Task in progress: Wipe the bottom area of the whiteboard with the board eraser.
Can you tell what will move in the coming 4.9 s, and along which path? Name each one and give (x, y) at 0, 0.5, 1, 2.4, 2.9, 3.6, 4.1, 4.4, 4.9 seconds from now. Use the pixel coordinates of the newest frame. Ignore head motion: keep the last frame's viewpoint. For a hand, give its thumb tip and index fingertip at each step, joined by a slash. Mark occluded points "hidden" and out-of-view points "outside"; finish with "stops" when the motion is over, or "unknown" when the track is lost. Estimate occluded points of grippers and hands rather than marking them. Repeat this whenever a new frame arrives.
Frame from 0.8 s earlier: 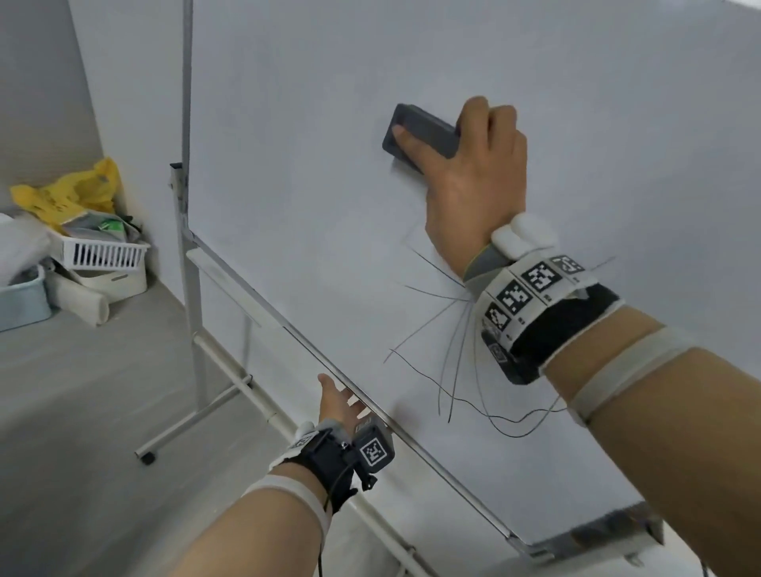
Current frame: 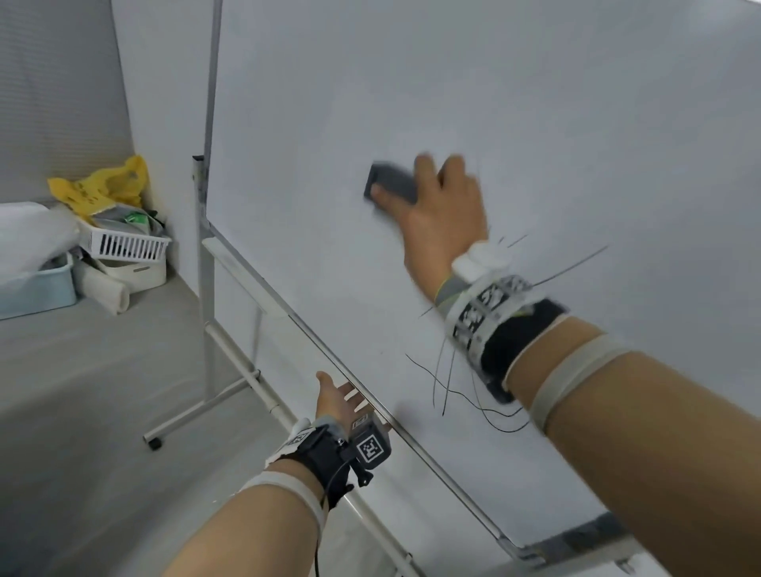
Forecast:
dark grey board eraser: (400, 188) (428, 224) (424, 363) (448, 407) (476, 371) (528, 339) (596, 308) (473, 407) (651, 352)
left hand: (320, 364)/(356, 383) (332, 361)/(365, 376) (353, 371)/(387, 392) (373, 394)/(408, 420) (407, 354)/(409, 392) (548, 307)/(460, 296) (642, 284)/(558, 275) (488, 383)/(442, 390) (692, 321)/(597, 325)
right hand: (420, 215)/(388, 186) (450, 243)/(414, 218) (450, 392)/(415, 368) (470, 438)/(439, 416) (505, 408)/(464, 374) (556, 404)/(610, 344) outside outside/(736, 506) (749, 489)/(734, 523)

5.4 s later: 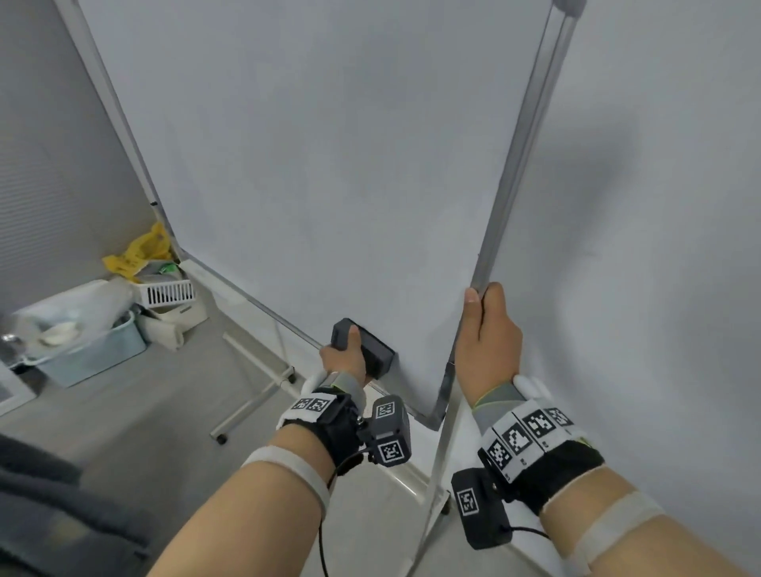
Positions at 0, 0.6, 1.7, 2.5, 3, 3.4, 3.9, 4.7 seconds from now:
dark grey board eraser: (364, 347) (362, 306) (317, 298) (312, 307) (271, 143) (277, 235) (250, 234) (211, 275)
left hand: (356, 327)/(348, 347) (359, 286)/(342, 294) (310, 271)/(307, 297) (304, 287)/(310, 311) (257, 111)/(253, 141) (272, 210)/(269, 235) (242, 221)/(249, 235) (194, 281)/(198, 271)
right hand: (472, 293)/(477, 316) (488, 242)/(489, 258) (315, 33)/outside (304, 37)/outside (301, 44)/outside (310, 39)/outside (198, 136)/(189, 93) (214, 289)/(223, 284)

